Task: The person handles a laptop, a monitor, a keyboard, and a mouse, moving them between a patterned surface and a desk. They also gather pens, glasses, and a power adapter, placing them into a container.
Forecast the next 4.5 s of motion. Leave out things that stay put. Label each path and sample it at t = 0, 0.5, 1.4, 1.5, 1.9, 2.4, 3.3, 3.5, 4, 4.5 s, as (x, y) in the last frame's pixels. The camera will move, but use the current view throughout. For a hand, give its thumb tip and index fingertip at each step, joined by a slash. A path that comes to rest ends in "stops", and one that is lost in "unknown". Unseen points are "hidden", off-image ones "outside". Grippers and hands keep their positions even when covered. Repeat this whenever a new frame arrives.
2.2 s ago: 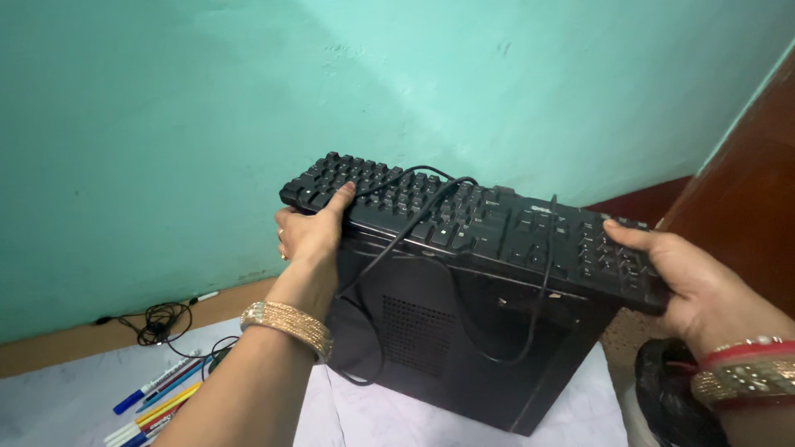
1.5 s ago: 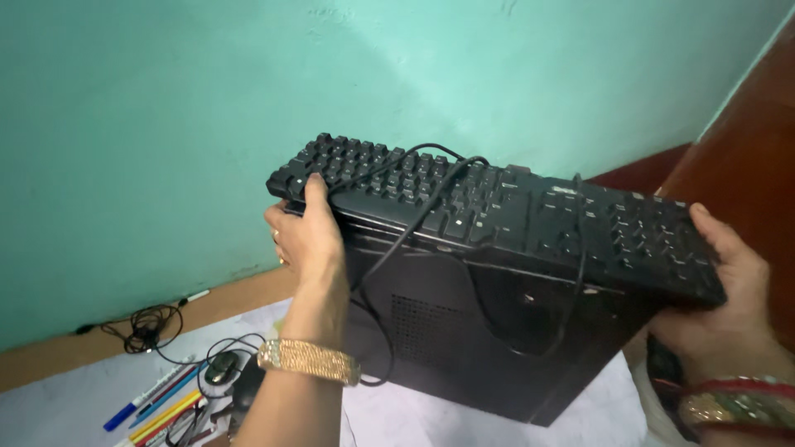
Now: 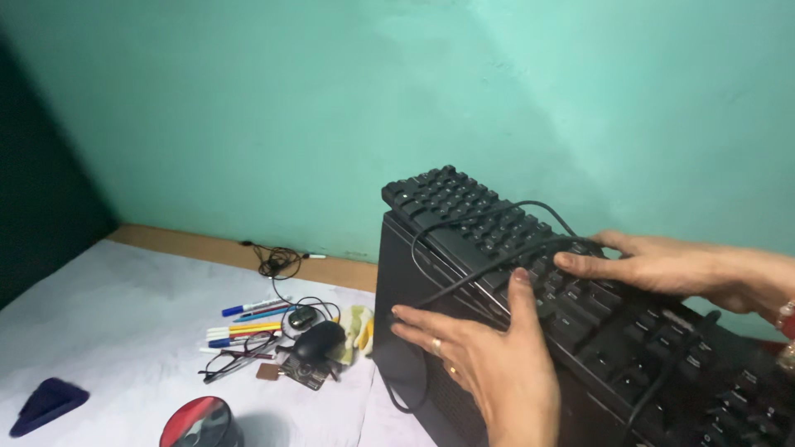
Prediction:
black Dell keyboard: (590, 310) (627, 312) (554, 283) (539, 271) (487, 236) (471, 220) (533, 273) (529, 275) stops
black computer tower: (497, 372) (520, 369) (399, 252) (390, 235) (382, 229) (368, 229) (412, 282) (399, 265) (434, 286) (431, 335)
left hand: (521, 272)/(391, 312) (564, 294)/(435, 308) (507, 295)/(458, 247) (496, 313)/(464, 250) (466, 244)/(462, 232) (441, 215)/(435, 219) (531, 274)/(515, 262) (514, 278)/(501, 255) (493, 252)/(445, 205) (395, 178)/(353, 175)
right hand: (567, 262)/(599, 247) (636, 268)/(645, 259) (530, 230)/(499, 204) (521, 228)/(498, 194) (502, 210)/(475, 194) (499, 210)/(479, 195) (540, 253)/(519, 206) (528, 235)/(509, 191) (508, 199)/(488, 161) (478, 165)/(457, 146)

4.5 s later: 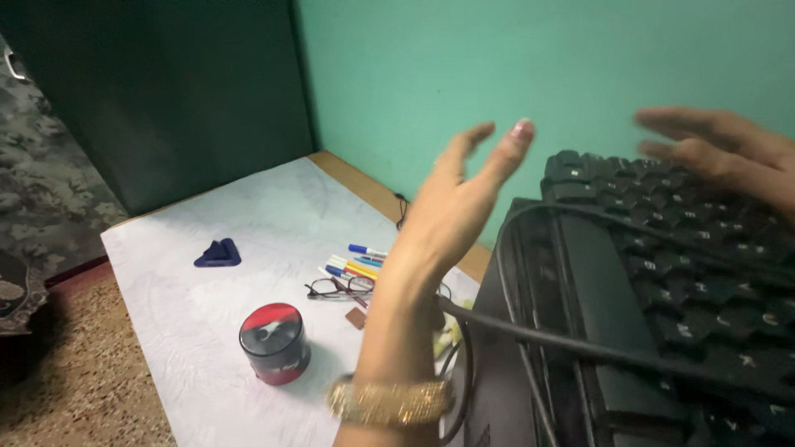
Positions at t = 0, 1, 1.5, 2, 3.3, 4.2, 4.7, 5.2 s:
black Dell keyboard: (702, 354) (709, 360) outside hidden hidden outside outside outside
black computer tower: (503, 360) (509, 402) outside outside outside outside outside outside
left hand: (523, 136)/(483, 129) (554, 146)/(577, 152) (547, 171)/(572, 194) (224, 176)/(357, 201) unknown
right hand: (689, 163)/(664, 130) (679, 153)/(660, 188) (710, 203)/(676, 168) (552, 134)/(511, 117) outside outside outside outside

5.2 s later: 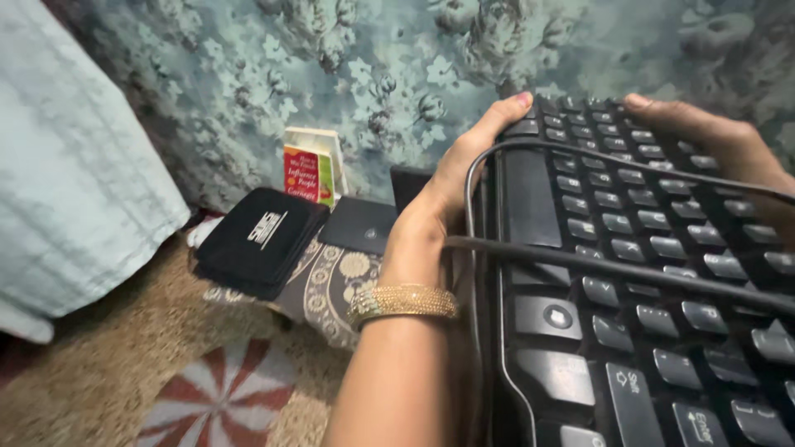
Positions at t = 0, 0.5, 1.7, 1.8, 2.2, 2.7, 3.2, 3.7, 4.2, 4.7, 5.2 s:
black Dell keyboard: (652, 298) (526, 203) (429, 174) (430, 176) (434, 179) (434, 171) (454, 193) (439, 188) (411, 174) (424, 191) (414, 204)
black computer tower: (482, 360) (435, 245) (386, 195) (386, 198) (386, 205) (387, 197) (408, 238) (396, 232) (375, 212) (384, 233) (384, 236)
left hand: (525, 90)/(544, 133) (448, 93)/(466, 115) (381, 141)/(393, 156) (379, 144)/(391, 157) (380, 148)/(391, 166) (379, 127)/(387, 131) (390, 138)/(389, 131) (387, 141)/(394, 136) (374, 137)/(382, 131) (384, 143)/(369, 139) (382, 165)/(370, 169)
right hand: (643, 114)/(620, 149) (518, 103)/(512, 127) (425, 130)/(428, 143) (427, 135)/(432, 152) (432, 134)/(442, 143) (427, 121)/(445, 130) (430, 123)/(434, 128) (435, 132)/(435, 138) unknown

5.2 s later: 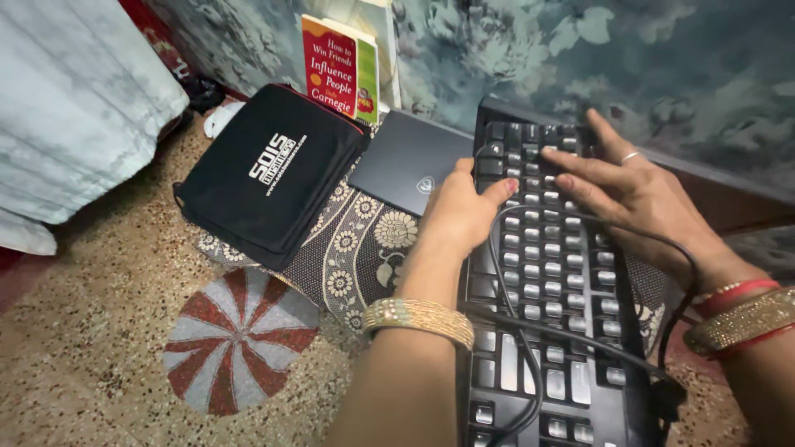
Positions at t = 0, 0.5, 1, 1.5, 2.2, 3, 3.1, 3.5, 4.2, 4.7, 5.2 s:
black Dell keyboard: (553, 304) (509, 261) (501, 242) (534, 238) (542, 245) (559, 264) (558, 262) (565, 262) (557, 271) (568, 276) (587, 269)
black computer tower: (465, 348) (465, 312) (465, 281) (465, 253) (490, 296) (500, 319) (496, 314) (499, 314) (491, 318) (494, 323) (511, 317)
left hand: (513, 183)/(482, 169) (472, 155)/(428, 137) (485, 163)/(419, 154) (550, 192)/(496, 142) (570, 165)/(537, 123) (494, 335)/(613, 232) (494, 339)/(613, 237) (486, 341)/(608, 239) (472, 334)/(652, 300) (479, 329)/(641, 297) (506, 324)/(666, 279)
right hand: (566, 185)/(551, 154) (505, 187)/(553, 127) (512, 167)/(546, 171) (621, 146)/(595, 175) (573, 213)/(626, 216) (607, 261)/(664, 266) (617, 278)/(668, 291) (674, 371)/(717, 392) (695, 440)/(649, 414) outside/(649, 430) outside/(672, 419)

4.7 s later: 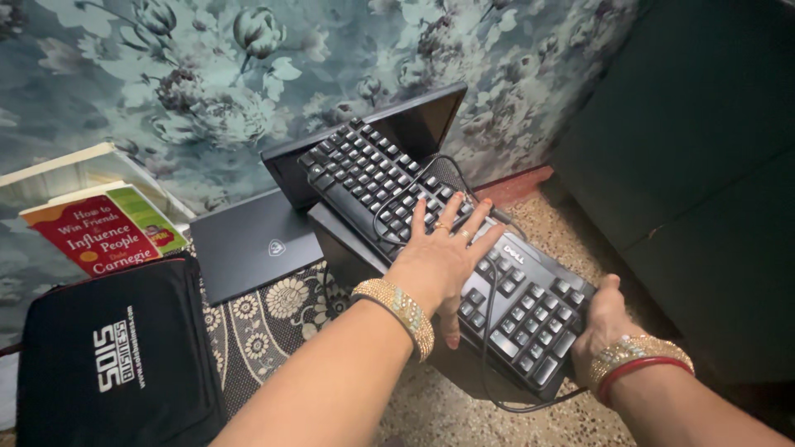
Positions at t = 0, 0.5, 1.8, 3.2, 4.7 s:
black Dell keyboard: (445, 242) (452, 227) (419, 196) (431, 198) hidden
black computer tower: (435, 323) (441, 307) (400, 262) (421, 262) hidden
left hand: (439, 349)/(501, 224) (450, 325)/(501, 199) (504, 276)/(465, 167) (539, 230)/(543, 156) outside
right hand: (613, 277)/(561, 284) (619, 267)/(565, 268) (589, 159)/(527, 181) (552, 171)/(576, 161) outside

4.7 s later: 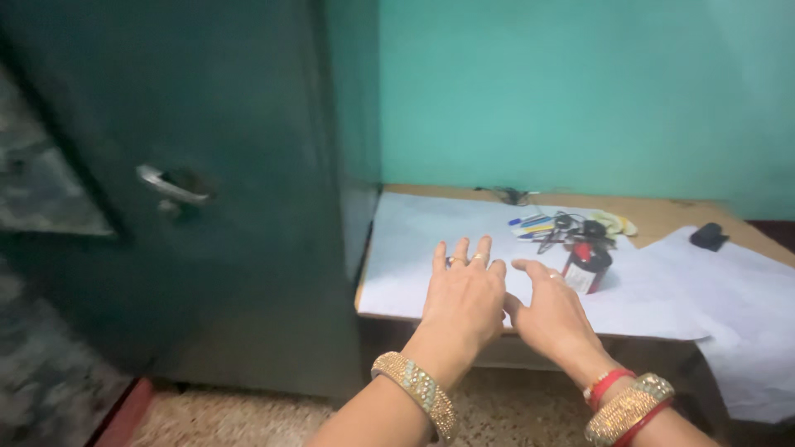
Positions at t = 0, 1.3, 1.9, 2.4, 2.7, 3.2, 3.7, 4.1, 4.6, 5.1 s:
black wired mouse: (594, 228) (594, 228) (592, 223) (586, 181) (587, 165) (599, 144) (565, 130) (576, 167) (587, 124) (565, 141)
left hand: (495, 315)/(493, 269) (564, 204)/(562, 195) (562, 209)/(556, 204) (592, 171)/(576, 186) (596, 154)/(581, 157) (607, 127)/(591, 137) (577, 126)/(558, 123) (588, 167)/(576, 160) (595, 120)/(581, 120) (574, 145)/(559, 139)
right hand: (503, 295)/(519, 260) (618, 213)/(625, 203) (585, 224)/(596, 219) (589, 182)/(591, 165) (606, 153)/(595, 142) (575, 164)/(576, 152) (578, 175)/(571, 178) (590, 153)/(588, 153) (583, 165)/(577, 166) (593, 173)/(584, 164)

